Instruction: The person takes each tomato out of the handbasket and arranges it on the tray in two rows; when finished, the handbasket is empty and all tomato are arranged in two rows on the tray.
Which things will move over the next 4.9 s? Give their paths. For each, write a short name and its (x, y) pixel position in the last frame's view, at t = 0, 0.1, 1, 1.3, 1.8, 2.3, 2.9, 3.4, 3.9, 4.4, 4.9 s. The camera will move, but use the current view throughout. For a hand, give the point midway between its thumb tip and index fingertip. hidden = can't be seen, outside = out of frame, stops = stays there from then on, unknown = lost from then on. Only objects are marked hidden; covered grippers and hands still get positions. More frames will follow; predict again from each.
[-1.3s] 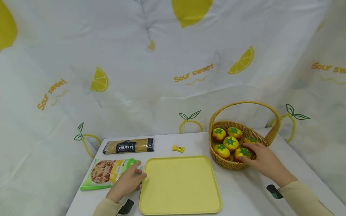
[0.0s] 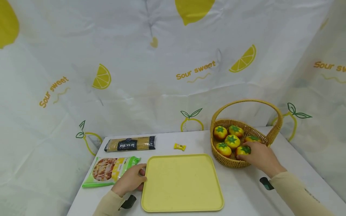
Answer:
yellow-red tomato: (244, 152) (244, 152) (212, 143) (191, 150) (168, 161) (159, 167) (158, 168) stops
right hand: (246, 152) (245, 151) (213, 143) (192, 150) (168, 161) (159, 167) (158, 169) (157, 169) (157, 169) (166, 163) (226, 147)

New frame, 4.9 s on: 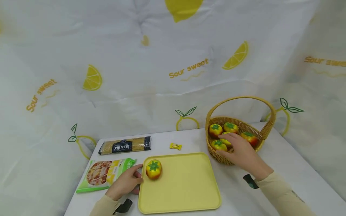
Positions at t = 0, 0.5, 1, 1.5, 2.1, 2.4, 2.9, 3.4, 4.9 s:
yellow-red tomato: (249, 139) (247, 136) (246, 136) (245, 136) (245, 138) (245, 137) (231, 139) (198, 149) (176, 167)
right hand: (222, 145) (247, 137) (248, 139) (248, 138) (248, 139) (248, 138) (234, 139) (201, 151) (178, 169)

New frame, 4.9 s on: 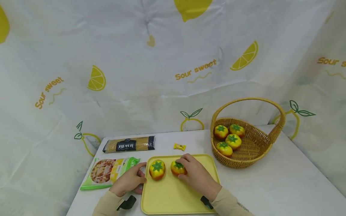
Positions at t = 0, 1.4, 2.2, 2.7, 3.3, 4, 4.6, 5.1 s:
right hand: (181, 170) (181, 170) (192, 160) (227, 149) (228, 148) (229, 149) (232, 146) (224, 149)

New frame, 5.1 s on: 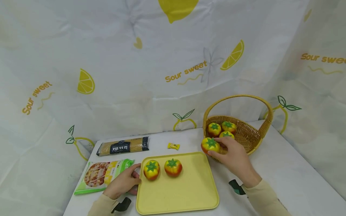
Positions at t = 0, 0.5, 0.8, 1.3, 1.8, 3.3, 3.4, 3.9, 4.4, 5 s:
yellow-red tomato: (210, 146) (201, 156) (198, 160) (196, 164) stops
right hand: (216, 147) (206, 158) (203, 162) (201, 164) (201, 166) (201, 164) (201, 164) (214, 151) (232, 139) (230, 138)

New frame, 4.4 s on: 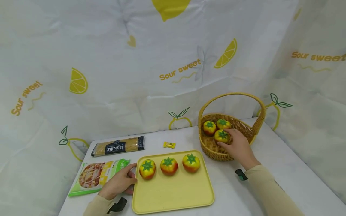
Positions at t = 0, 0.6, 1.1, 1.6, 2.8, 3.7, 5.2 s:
yellow-red tomato: (222, 137) (222, 137) (222, 137) (222, 138) (163, 171) (146, 193) (145, 196)
right hand: (226, 137) (225, 136) (225, 136) (224, 137) (162, 173) (146, 196) (145, 199)

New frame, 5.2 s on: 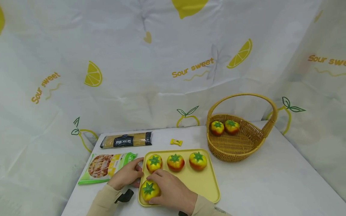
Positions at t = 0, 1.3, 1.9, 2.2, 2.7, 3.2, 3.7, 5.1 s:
yellow-red tomato: (232, 127) (232, 127) (231, 126) (231, 126) (231, 126) (231, 126) (232, 128) (180, 182)
right hand: (151, 193) (218, 140) (233, 123) (235, 123) (235, 125) (235, 125) (234, 129) (182, 185)

